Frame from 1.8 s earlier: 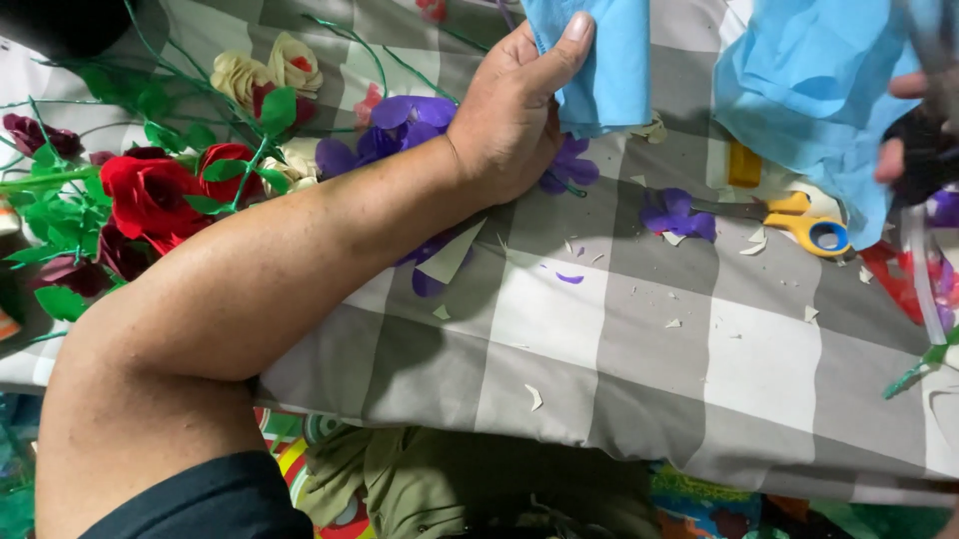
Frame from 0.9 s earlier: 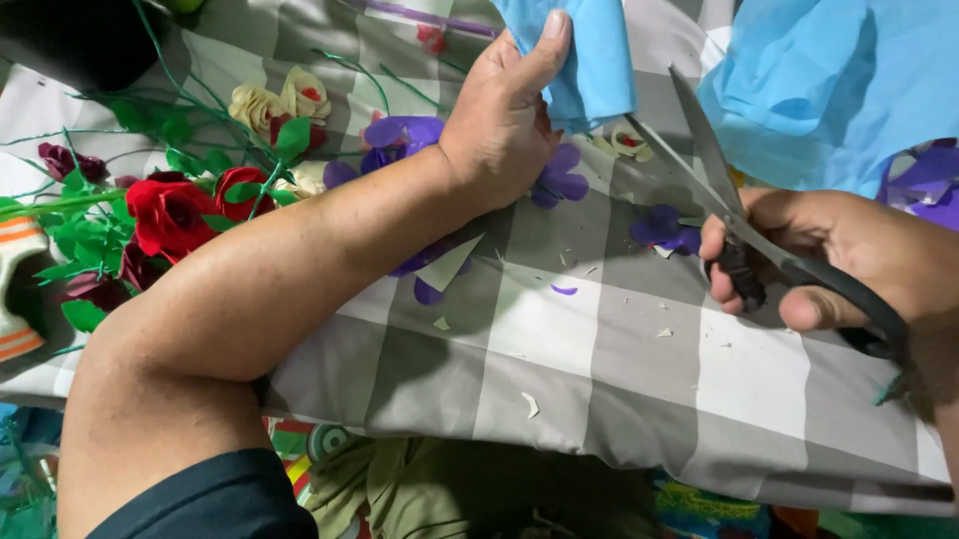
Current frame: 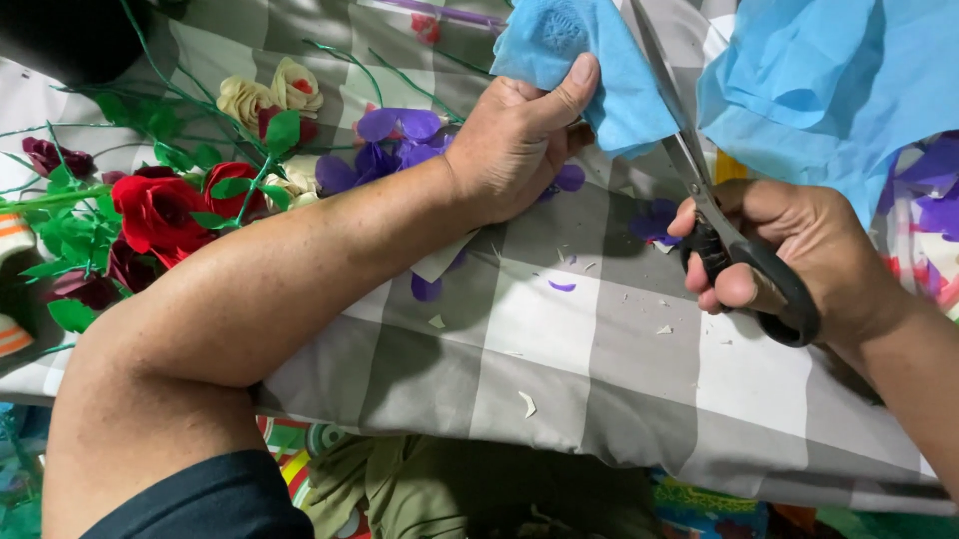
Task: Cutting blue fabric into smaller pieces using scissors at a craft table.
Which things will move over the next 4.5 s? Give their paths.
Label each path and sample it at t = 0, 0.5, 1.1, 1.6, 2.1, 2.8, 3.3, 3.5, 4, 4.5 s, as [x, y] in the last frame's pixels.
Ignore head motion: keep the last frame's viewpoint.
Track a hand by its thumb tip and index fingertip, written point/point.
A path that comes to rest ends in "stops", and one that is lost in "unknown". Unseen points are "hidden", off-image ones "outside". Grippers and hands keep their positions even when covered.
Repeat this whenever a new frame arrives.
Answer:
large black-handled scissors: [703, 198] [720, 190] [722, 201] [722, 205] [726, 183] [777, 145] [745, 137] stops
folded blue fabric piece: [599, 69] [632, 88] [643, 104] [647, 121] [654, 141] [665, 155] [695, 210] [704, 224] [717, 193] [708, 178]
left hand: [591, 67]/[544, 158] [621, 100]/[639, 106] [636, 120]/[641, 135] [640, 136]/[655, 121] [648, 158]/[637, 162] [643, 166]/[617, 180] [643, 235]/[633, 226] [659, 235]/[669, 209] [678, 208]/[689, 161] [661, 163]/[655, 159]
right hand: [717, 290]/[679, 233] [761, 285]/[677, 224] [734, 286]/[673, 219] [721, 286]/[688, 224] [712, 281]/[706, 211] [778, 209]/[837, 141] [712, 257]/[734, 109] [689, 238]/[709, 199] [739, 203]/[765, 181] [787, 193]/[737, 149]

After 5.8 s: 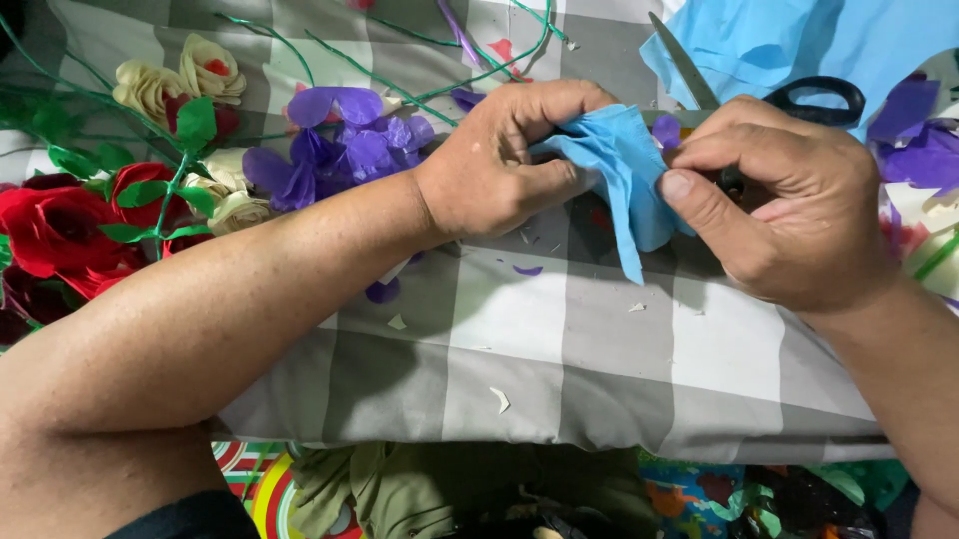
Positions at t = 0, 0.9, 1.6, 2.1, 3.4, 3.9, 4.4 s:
folded blue fabric piece: [629, 172] [617, 175] [617, 156] [664, 132] [710, 92] [657, 136] [645, 163]
left hand: [596, 167]/[623, 156] [622, 193]/[648, 130] [622, 181]/[643, 67] [606, 133]/[577, 9] [640, 207]/[621, 6] [614, 122]/[595, 131] [614, 144]/[599, 146]
right hand: [664, 172]/[678, 174] [654, 164]/[664, 168] [644, 172]/[664, 147] [732, 128]/[740, 124] [786, 117]/[819, 90] [785, 127]/[705, 102] [710, 158]/[693, 138]

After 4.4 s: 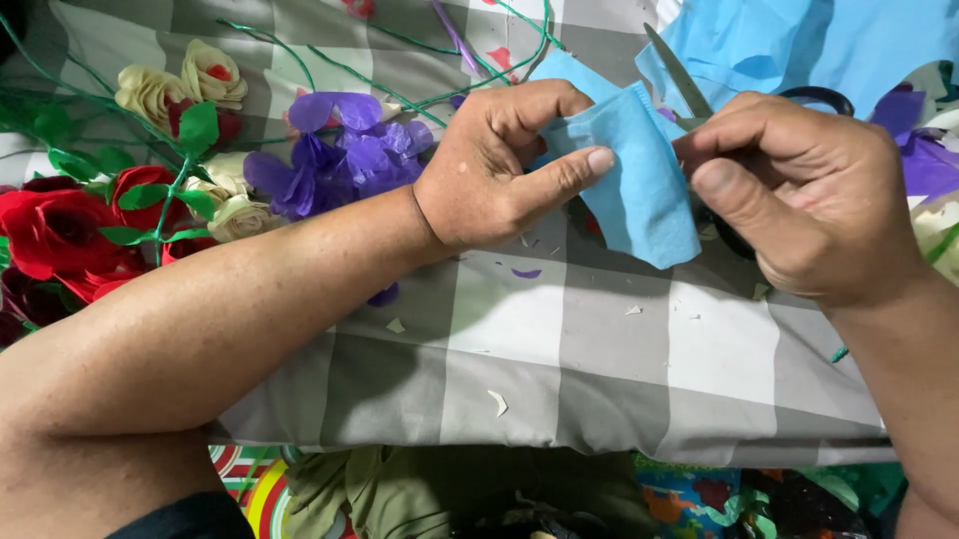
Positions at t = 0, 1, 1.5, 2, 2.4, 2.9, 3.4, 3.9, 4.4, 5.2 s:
large black-handled scissors: [704, 117] [704, 117] [704, 117] [704, 117] [726, 125] [725, 116] [870, 43] [869, 76] hidden [765, 75]
folded blue fabric piece: [637, 172] [628, 179] [595, 139] [570, 104] [569, 102] [569, 102] [570, 98] [572, 99] [573, 109] [572, 112]
left hand: [606, 154]/[592, 156] [621, 182]/[596, 195] [611, 144]/[610, 151] [586, 98]/[560, 125] [582, 97]/[571, 118] [580, 99]/[581, 113] [580, 94]/[588, 100] [581, 96]/[592, 112] [588, 108]/[599, 114] [589, 110]/[603, 118]
right hand: [700, 168]/[684, 148] [659, 176]/[649, 167] [693, 157]/[692, 154] [757, 147]/[782, 119] [751, 210]/[750, 163] [749, 186]/[756, 121] [898, 128]/[881, 112] [811, 163]/[869, 19] [780, 143]/[833, 38] [790, 128]/[819, 0]

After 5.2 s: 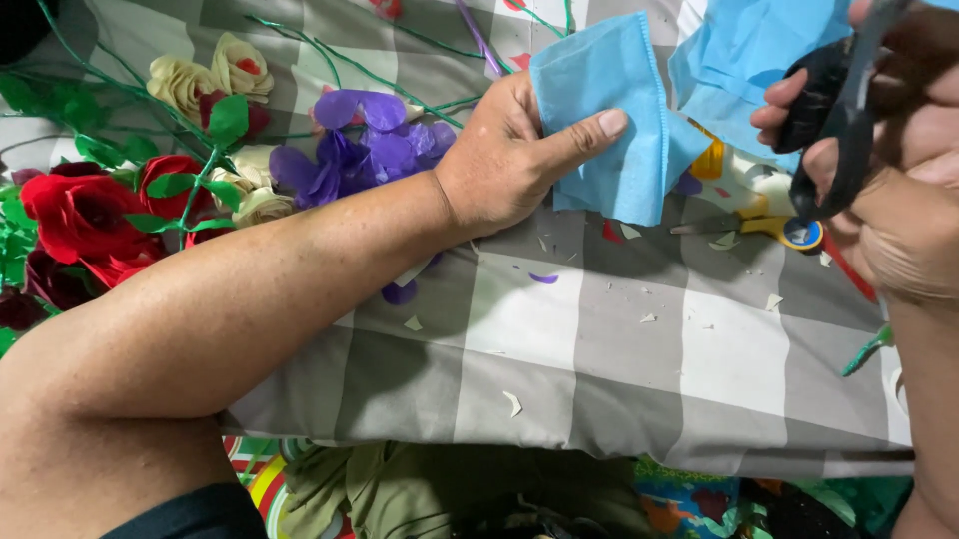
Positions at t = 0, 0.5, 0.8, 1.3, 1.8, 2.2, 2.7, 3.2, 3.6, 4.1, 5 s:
large black-handled scissors: [851, 90] [841, 88] [801, 127] [692, 182] [732, 115] [720, 146] [674, 162] [687, 136] [743, 109] [769, 111] [739, 142]
folded blue fabric piece: [605, 120] [628, 160] [632, 168] [626, 158] [558, 57] [523, 32] [513, 43] [529, 46] [557, 66] [569, 102] [612, 148]
left hand: [624, 119]/[634, 128] [639, 159]/[625, 169] [642, 170]/[600, 178] [654, 216]/[639, 199] [580, 58]/[574, 64] [542, 22]/[547, 24] [544, 45]/[560, 53] [592, 86]/[557, 50] [612, 122]/[580, 110] [626, 144]/[646, 128] [649, 212]/[639, 183]
right hand: [815, 145]/[850, 22] [778, 162]/[823, 83] [710, 181]/[743, 128] [666, 202]/[681, 215] [780, 205]/[719, 108] [716, 253]/[730, 141] [667, 262]/[689, 166] [674, 241]/[702, 140] [696, 209]/[741, 76] [679, 224]/[755, 106] [655, 217]/[759, 139]

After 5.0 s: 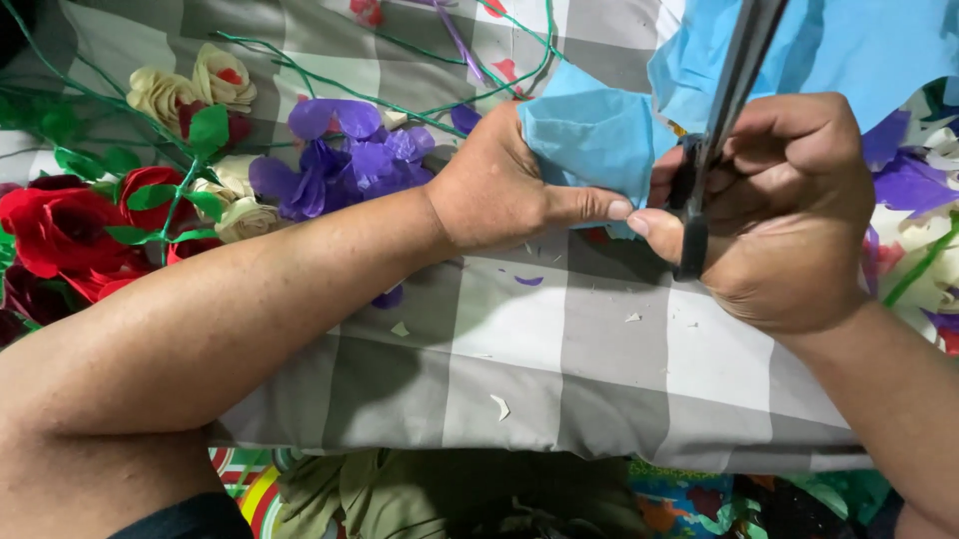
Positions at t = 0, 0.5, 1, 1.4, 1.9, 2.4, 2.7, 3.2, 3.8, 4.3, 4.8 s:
large black-handled scissors: [713, 142] [740, 130] [702, 109] [644, 135] [635, 137] [639, 135] [639, 136] [636, 142] [640, 142] [643, 136] [639, 146]
folded blue fabric piece: [592, 150] [625, 146] [532, 48] [466, 15] [475, 21] [489, 30] [488, 27] [485, 21] [511, 47] [518, 54] [536, 86]
left hand: [630, 212]/[619, 183] [619, 209]/[617, 194] [570, 70]/[552, 86] [510, 9]/[520, 23] [521, 19]/[530, 32] [529, 30]/[544, 15] [532, 29]/[544, 23] [538, 29]/[540, 22] [565, 70]/[566, 63] [538, 35]/[520, 62] [567, 77]/[545, 106]
right hand: [637, 217]/[735, 138] [667, 215]/[776, 119] [661, 223]/[730, 117] [624, 236]/[678, 147] [618, 240]/[677, 154] [618, 230]/[680, 152] [619, 234]/[681, 154] [627, 241]/[678, 163] [631, 242]/[683, 161] [647, 226]/[685, 169] [634, 243]/[679, 168]

